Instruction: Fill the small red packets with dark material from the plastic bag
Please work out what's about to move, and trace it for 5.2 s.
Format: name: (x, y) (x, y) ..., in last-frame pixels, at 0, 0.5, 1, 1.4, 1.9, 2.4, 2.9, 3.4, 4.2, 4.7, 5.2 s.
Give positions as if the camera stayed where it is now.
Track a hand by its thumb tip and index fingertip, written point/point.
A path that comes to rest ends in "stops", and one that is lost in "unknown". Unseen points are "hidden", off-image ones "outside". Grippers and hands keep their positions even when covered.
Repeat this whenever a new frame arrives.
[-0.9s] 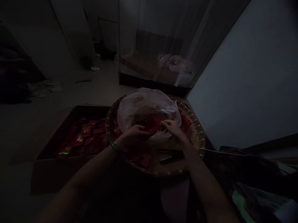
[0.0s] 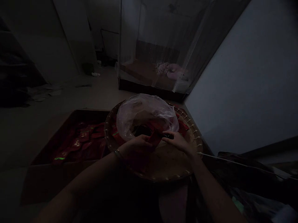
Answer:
black corded heat sealer: (171, 138) (167, 134) (166, 134) (167, 135) (172, 149) (168, 150) stops
small red packet: (155, 139) (155, 139) (154, 140) (154, 140) (154, 153) (154, 165) stops
small red packet: hidden hidden hidden hidden hidden hidden (155, 128) (153, 128) (144, 131) (146, 133) (146, 129)
right hand: (162, 138)/(162, 134) (162, 136)/(161, 133) (160, 136)/(160, 133) (161, 137)/(161, 134) (174, 158)/(172, 153) (167, 140)/(166, 141) (157, 130)/(156, 128) (157, 130)/(156, 129) (147, 126)/(144, 119) (147, 126)/(147, 125) (148, 127)/(148, 126)

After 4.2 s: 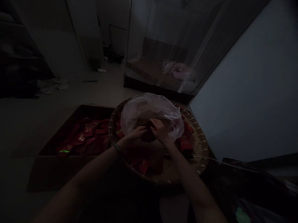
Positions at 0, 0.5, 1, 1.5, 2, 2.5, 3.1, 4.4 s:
left hand: (150, 131)/(151, 132) (151, 132)/(150, 134) (149, 128)/(147, 130) (148, 128)/(147, 128) (149, 134)/(153, 124) (145, 132)/(146, 125) (145, 129)/(145, 122) (146, 130)/(146, 124)
right hand: (152, 126)/(150, 118) (153, 126)/(152, 125) (153, 127)/(154, 126) (155, 126)/(154, 125) (153, 126)/(151, 129) (156, 125)/(153, 125) (148, 138)/(143, 134) (151, 125)/(148, 120)

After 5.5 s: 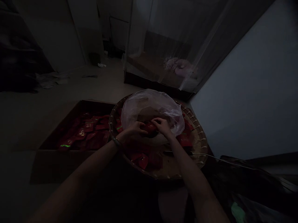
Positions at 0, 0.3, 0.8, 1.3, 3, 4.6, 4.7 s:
small red packet: (150, 128) (151, 123) (159, 125) (158, 127) (159, 131) (156, 127) (157, 129)
left hand: (148, 133)/(147, 129) (148, 130)/(147, 126) (149, 132)/(148, 130) (149, 129)/(147, 129) (153, 132)/(152, 125) (151, 124)/(153, 125) (153, 125)/(153, 127)
right hand: (154, 119)/(154, 118) (157, 117)/(157, 118) (160, 118)/(161, 121) (165, 122)/(166, 124) (161, 132)/(160, 133) (157, 120)/(157, 121) (158, 121)/(157, 124)

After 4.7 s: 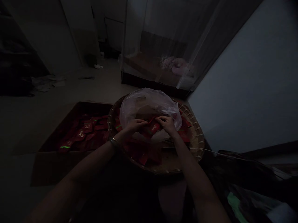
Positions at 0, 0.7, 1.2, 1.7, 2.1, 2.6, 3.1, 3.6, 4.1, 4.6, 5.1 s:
black corded heat sealer: (173, 146) (175, 144) (179, 132) (170, 127) (167, 127) (176, 133) (175, 149) (172, 152) stops
small red packet: (154, 126) (155, 131) (155, 129) (157, 132) (156, 133) (154, 132) (153, 141) (148, 145) (144, 149) stops
left hand: (150, 123)/(150, 125) (156, 132)/(154, 133) (157, 136)/(156, 133) (157, 140)/(157, 138) (157, 140)/(157, 138) (154, 138)/(154, 137) (147, 145)/(149, 144) (142, 151)/(142, 148) (142, 136)/(139, 139) (146, 124)/(146, 126) (148, 122)/(149, 121)
right hand: (155, 119)/(155, 121) (166, 145)/(167, 141) (174, 138)/(172, 130) (161, 129)/(160, 125) (160, 129)/(159, 126) (170, 138)/(167, 131) (161, 135)/(159, 135) (160, 124)/(158, 132) (159, 124)/(159, 123) (159, 125)/(161, 122) (154, 122)/(157, 124)

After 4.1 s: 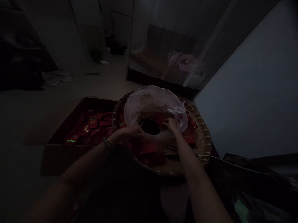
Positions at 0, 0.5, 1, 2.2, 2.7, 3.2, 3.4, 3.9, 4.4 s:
small red packet: (162, 121) (162, 123) (158, 119) (152, 126) (155, 124) (155, 124) (155, 124) (153, 123) (149, 122)
left hand: (146, 135)/(143, 137) (150, 123)/(150, 124) (153, 121)/(153, 119) (152, 122)/(152, 124) (150, 119)/(150, 120) (149, 119)/(150, 119) (151, 126)/(153, 114) (148, 127)/(151, 122) (146, 122)/(147, 118)
right hand: (163, 123)/(163, 122) (164, 124)/(166, 121) (159, 121)/(162, 123) (155, 122)/(153, 114) (158, 119)/(158, 120) (155, 122)/(154, 123) (156, 121)/(153, 124) (157, 119)/(153, 122) (151, 133)/(148, 122)

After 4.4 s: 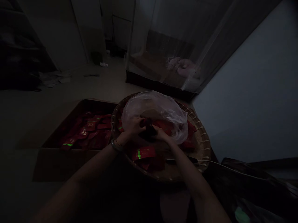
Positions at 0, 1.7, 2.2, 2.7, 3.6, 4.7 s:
small red packet: (149, 125) (149, 125) (148, 123) (147, 124) (153, 129) (155, 130)
right hand: (151, 137)/(147, 126) (154, 129)/(151, 126) (151, 123)/(148, 116) (152, 124)/(150, 124) (159, 126)/(165, 129) (178, 164)/(173, 153)

